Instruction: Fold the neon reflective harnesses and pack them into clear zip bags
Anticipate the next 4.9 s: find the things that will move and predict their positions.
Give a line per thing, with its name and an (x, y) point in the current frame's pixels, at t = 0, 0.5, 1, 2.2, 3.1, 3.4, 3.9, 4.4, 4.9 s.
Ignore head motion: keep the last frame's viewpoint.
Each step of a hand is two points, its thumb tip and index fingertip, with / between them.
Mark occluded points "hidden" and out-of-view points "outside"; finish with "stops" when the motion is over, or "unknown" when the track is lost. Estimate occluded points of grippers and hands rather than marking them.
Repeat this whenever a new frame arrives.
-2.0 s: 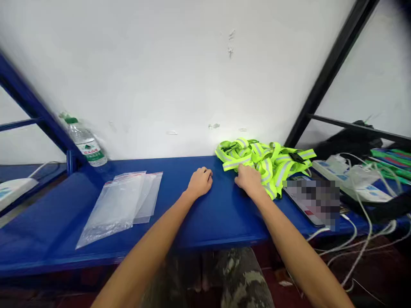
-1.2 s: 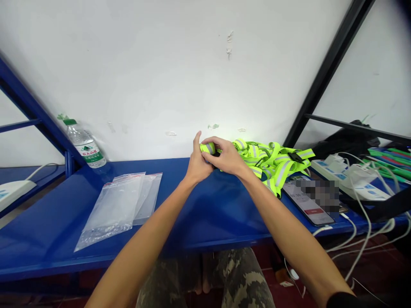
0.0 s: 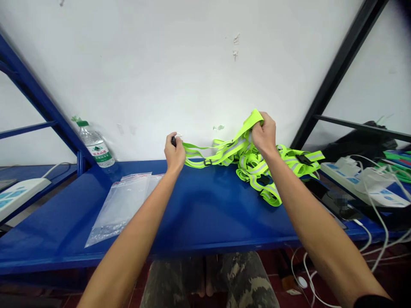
neon yellow reflective harness: (226, 150) (227, 144) (212, 143) (219, 161) (219, 171) (227, 162) (224, 164) (215, 177) (227, 142)
left hand: (178, 137)/(177, 134) (219, 149)/(218, 136) (167, 118)/(165, 109) (182, 130)/(181, 124) (204, 176)/(201, 160) (188, 156)/(186, 146) (187, 144)/(184, 135) unknown
right hand: (256, 119)/(249, 115) (226, 115)/(222, 107) (254, 146)/(254, 142) (251, 153)/(243, 149) (229, 170)/(228, 169) (244, 151)/(243, 154) (275, 119)/(276, 123) (283, 133)/(286, 127) (281, 83)/(296, 50)

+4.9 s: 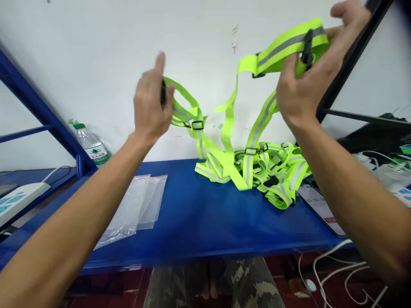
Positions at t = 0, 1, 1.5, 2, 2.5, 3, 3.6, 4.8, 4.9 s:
neon yellow reflective harness: (228, 141) (216, 171) (218, 172) (233, 146) (234, 153) (215, 164) (215, 158) (215, 175) (214, 177)
left hand: (176, 94)/(167, 74) (194, 172)/(188, 160) (197, 164)/(194, 144) (188, 172)/(180, 146) (238, 182)/(238, 168) (206, 105)/(205, 97) (193, 118)/(194, 99) (196, 151)/(193, 154) (200, 169)/(195, 168)
right hand: (287, 73)/(305, 34) (226, 165)/(226, 156) (223, 157)/(221, 150) unknown

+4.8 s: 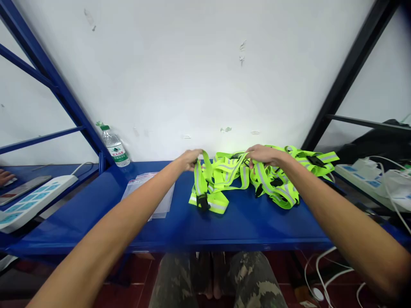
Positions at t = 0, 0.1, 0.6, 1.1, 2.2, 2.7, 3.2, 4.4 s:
neon yellow reflective harness: (222, 173) (221, 174) (226, 171) (215, 172) (230, 155) (212, 133) (223, 145) (231, 177)
left hand: (205, 150)/(202, 153) (208, 166)/(203, 165) (221, 180)/(224, 160) (213, 112)/(215, 112) (237, 112)/(233, 99) (212, 55)/(208, 57) unknown
right hand: (243, 155)/(245, 153) (242, 168)/(244, 166) (240, 143)/(240, 144) unknown

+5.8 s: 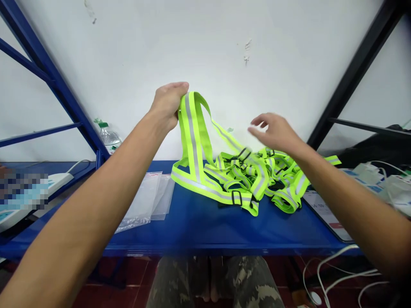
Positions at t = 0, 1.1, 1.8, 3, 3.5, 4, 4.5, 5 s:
neon yellow reflective harness: (215, 169) (219, 170) (213, 169) (235, 166) (228, 185) (231, 190) (229, 191) (228, 192)
left hand: (191, 85)/(187, 85) (227, 132)/(221, 120) (201, 136)/(196, 130) (145, 137)/(138, 131) (205, 178)/(210, 159) (216, 185)/(226, 166) (215, 168)/(216, 161) (215, 166)/(212, 160)
right hand: (249, 134)/(250, 130) (235, 153)/(240, 159) (240, 202)/(233, 193) unknown

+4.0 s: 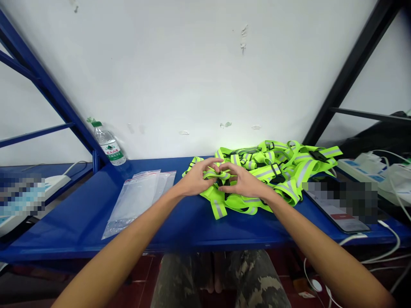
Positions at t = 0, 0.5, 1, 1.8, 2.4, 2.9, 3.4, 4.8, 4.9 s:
left hand: (215, 182)/(224, 162) (214, 164)/(214, 158) (214, 163)/(210, 157) (220, 182)/(222, 161) (207, 171)/(209, 165) (204, 157)/(210, 161) (206, 183)/(210, 167) (208, 174)/(209, 168) (210, 175)/(211, 169)
right hand: (220, 189)/(215, 172) (225, 174)/(223, 167) (220, 182)/(221, 183) (219, 184)/(221, 177) (221, 178)/(221, 183) (218, 181)/(217, 173) (235, 157)/(241, 153) (237, 190)/(225, 171) (239, 191)/(225, 173)

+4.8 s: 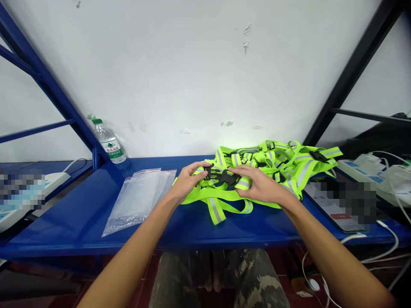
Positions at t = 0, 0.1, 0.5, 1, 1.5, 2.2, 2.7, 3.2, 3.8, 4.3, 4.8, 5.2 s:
neon yellow reflective harness: (226, 187) (227, 187) (227, 186) (226, 187) (225, 187) (229, 160) (228, 135) (231, 59) (231, 191) (225, 177) (226, 186) (225, 187)
left hand: (210, 173)/(210, 166) (211, 174)/(212, 167) (212, 175)/(211, 170) (216, 177)/(215, 171) (219, 186)/(218, 166) (179, 137)/(185, 131) (166, 98)/(166, 97) unknown
right hand: (239, 189)/(227, 169) (240, 190)/(226, 171) (245, 190)/(229, 175) (240, 189)/(230, 175) (229, 186)/(225, 163) (275, 130)/(271, 123) (298, 98)/(301, 95) outside (262, 217)/(258, 198) (237, 191)/(226, 183) (228, 210)/(220, 193) (223, 209)/(214, 201)

